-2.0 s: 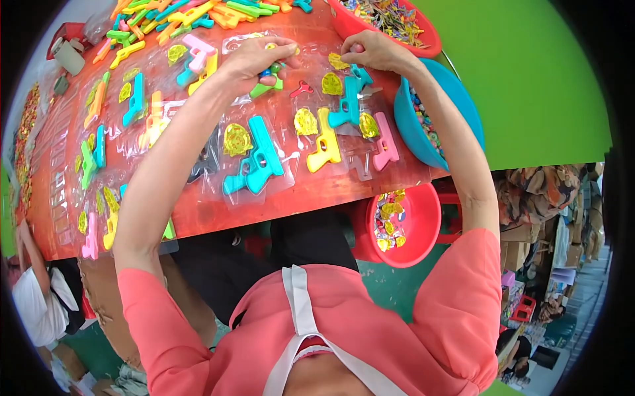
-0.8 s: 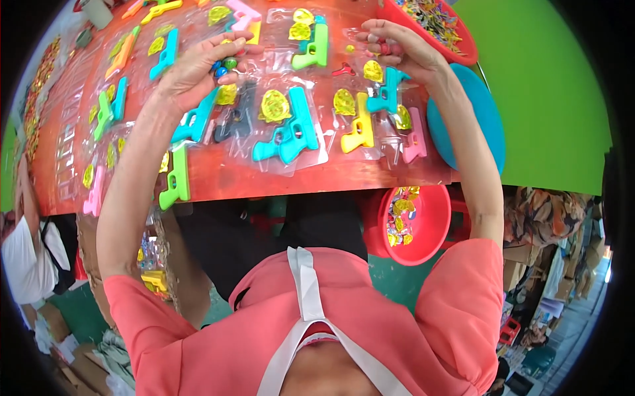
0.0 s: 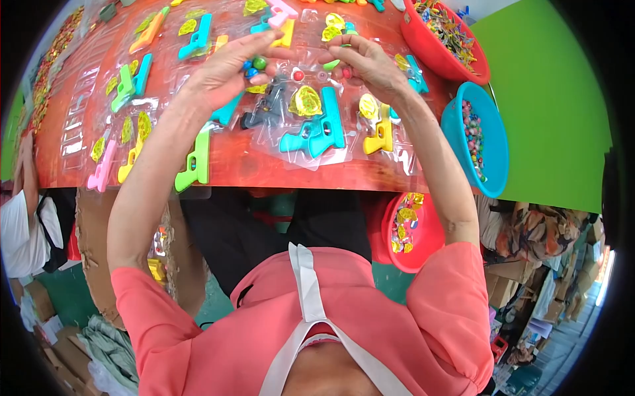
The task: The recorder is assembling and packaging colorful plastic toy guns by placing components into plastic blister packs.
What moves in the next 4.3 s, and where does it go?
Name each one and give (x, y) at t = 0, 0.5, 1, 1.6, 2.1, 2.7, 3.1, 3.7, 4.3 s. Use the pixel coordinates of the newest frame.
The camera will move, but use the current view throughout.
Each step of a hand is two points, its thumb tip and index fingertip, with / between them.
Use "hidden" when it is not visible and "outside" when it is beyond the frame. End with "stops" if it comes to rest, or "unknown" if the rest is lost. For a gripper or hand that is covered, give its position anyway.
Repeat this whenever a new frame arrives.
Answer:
handful of colorful marbles: (254, 67) (160, 121) (151, 130) (186, 80) (188, 78) (218, 55) (182, 66) (188, 88) (203, 46)
handful of pink and red marbles: (345, 71) (285, 65) (297, 70) (312, 76) (340, 63) (311, 44) (258, 31) (302, 62) (355, 109)
left hand: (272, 36)/(284, 37) (165, 79)/(186, 79) (156, 93)/(176, 87) (207, 48)/(218, 47) (208, 49)/(219, 48) (240, 28)/(244, 34) (190, 41)/(201, 36) (195, 58)/(209, 57) (217, 27)/(207, 45)
right hand: (332, 52)/(325, 52) (279, 72)/(278, 64) (271, 73)/(270, 61) (294, 78)/(284, 75) (321, 42)/(319, 50) (294, 27)/(289, 30) (238, 37)/(243, 37) (370, 165)/(375, 146) (337, 114)/(340, 100)

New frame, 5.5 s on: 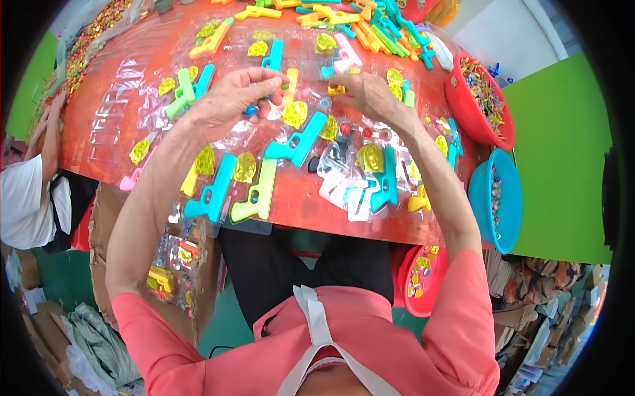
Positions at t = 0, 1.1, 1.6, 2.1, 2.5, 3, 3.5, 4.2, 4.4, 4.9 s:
handful of colorful marbles: (260, 105) (280, 38) (287, 34) hidden hidden hidden hidden hidden hidden hidden
handful of mostly pink marbles: hidden hidden hidden hidden hidden hidden hidden (486, 195) (506, 189) (516, 210)
left hand: (277, 83)/(283, 84) (295, 22)/(291, 27) (314, 13)/(313, 20) (244, 59)/(248, 55) (323, 58)/(321, 53) (375, 71)/(377, 61) (358, 59)/(361, 50) (488, 172)/(484, 166) (502, 197)/(503, 190) (482, 216)/(482, 211)
right hand: (337, 97)/(333, 83) (336, 20)/(334, 15) (355, 94)/(351, 83) (370, 84)/(369, 78) (409, 81)/(410, 76) (389, 58)/(382, 52) (470, 90)/(465, 85) (482, 193)/(483, 189) (506, 187)/(501, 186) (524, 202)/(519, 196)

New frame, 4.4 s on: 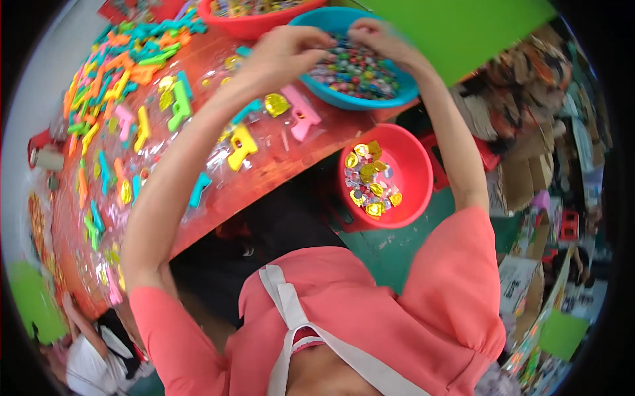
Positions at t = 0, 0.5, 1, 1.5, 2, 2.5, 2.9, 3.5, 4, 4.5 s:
handful of mostly pink marbles: (359, 38) (396, 45) (332, 29) (307, 22) (350, 33) (355, 37) (354, 39) (346, 40) (276, 45) (197, 143)
handful of red and pink marbles: hidden hidden (284, 39) (194, 72) (219, 52) (212, 46) (207, 61) (223, 58) (163, 110) (151, 295)
left hand: (327, 56)/(330, 46) (371, 85)/(371, 79) (279, 10)/(288, 18) (204, 47)/(207, 50) (226, 32)/(226, 37) (207, 27)/(212, 29) (212, 51)/(216, 54) (225, 57)/(228, 54) (158, 92)/(174, 87) (137, 282)/(148, 279)
right hand: (354, 36)/(353, 39) (394, 27)/(385, 29) (326, 8)/(319, 14) (299, 17)/(294, 20) (344, 29)/(337, 30) (354, 32)/(347, 33) (352, 34)/(344, 35) (342, 36)/(335, 36) (269, 44)/(267, 46) (189, 146)/(192, 147)

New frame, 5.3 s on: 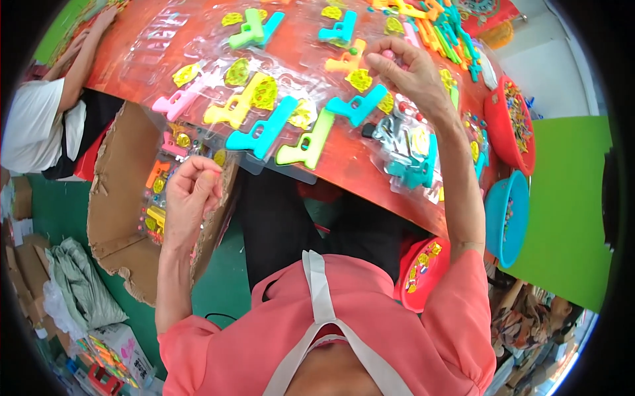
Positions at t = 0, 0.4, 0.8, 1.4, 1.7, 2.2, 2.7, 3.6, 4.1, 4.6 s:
handful of mostly pink marbles: (387, 57) (325, 70) (330, 65) (295, 53) (273, 42) (314, 167) (370, 160) (301, 58) (316, 42) (302, 54)
handful of red and pink marbles: (210, 188) (175, 130) (219, 89) (184, 86) (175, 98) (286, 159) hidden hidden hidden hidden
blister pack with teal toy gun: (262, 125) (262, 125) (262, 125) (262, 125) (262, 125) (262, 125) (262, 125) (258, 144) (231, 170) (231, 182)
left hand: (211, 169)/(218, 168) (199, 114)/(203, 111) (246, 84)/(239, 80) (196, 81)/(203, 69) (189, 95)/(186, 83) (293, 176)/(293, 129) (228, 173)/(215, 161) (209, 144)/(213, 131) (184, 177)/(187, 156) (182, 195)/(182, 172)
right hand: (370, 58)/(369, 59) (307, 78)/(308, 74) (306, 78)/(314, 70) (280, 66)/(289, 57) (259, 58)/(264, 47) (304, 154)/(283, 152) (343, 163)/(337, 154) (277, 66)/(283, 69) (289, 50)/(298, 48) (280, 71)/(287, 65)

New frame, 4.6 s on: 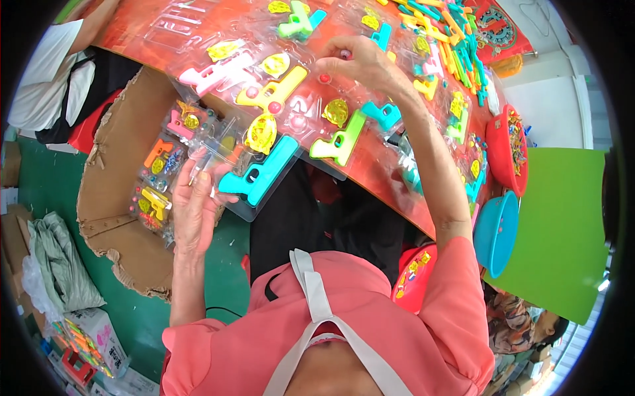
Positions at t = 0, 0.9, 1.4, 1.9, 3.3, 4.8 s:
handful of mostly pink marbles: (343, 54) (313, 34) (301, 35) (285, 32) hidden hidden
blister pack with teal toy gun: (256, 166) (259, 171) (261, 173) (259, 175) (267, 168) (293, 110)
right hand: (320, 66)/(325, 61) (304, 40)/(304, 32) (288, 45)/(291, 39) (278, 43)/(278, 32) (261, 43)/(252, 36) (496, 164)/(496, 158)

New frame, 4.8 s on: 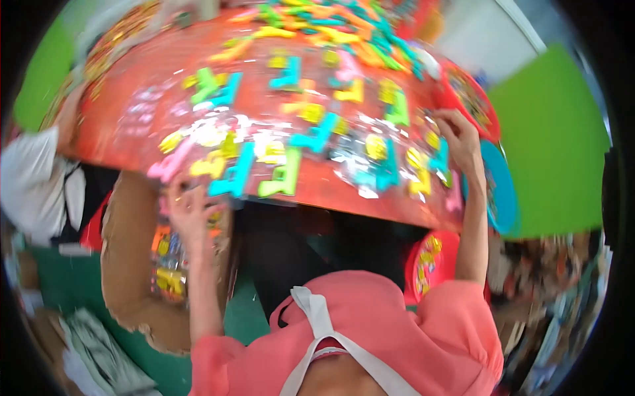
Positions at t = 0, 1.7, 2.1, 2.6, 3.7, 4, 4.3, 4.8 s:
handful of pink and dark blue marbles: hidden (497, 186) (491, 183) (482, 178) (207, 107) (226, 65) (241, 64) (225, 80)
handful of mostly blue marbles: hidden hidden hidden (483, 191) (313, 31) (297, 45) (290, 34) (281, 33)
left hand: (198, 189)/(182, 176) (492, 157)/(503, 173) (501, 164)/(499, 171) (490, 154)/(489, 169) (210, 76)/(218, 86) (231, 44)/(235, 52) (249, 43)/(249, 52) (226, 57)/(234, 65)
right hand: (439, 121)/(436, 115) (502, 178)/(502, 162) (482, 199)/(485, 185) (474, 192)/(474, 177) (297, 34)/(298, 37) (288, 51)/(290, 48) (276, 42)/(281, 46) (264, 34)/(267, 42)

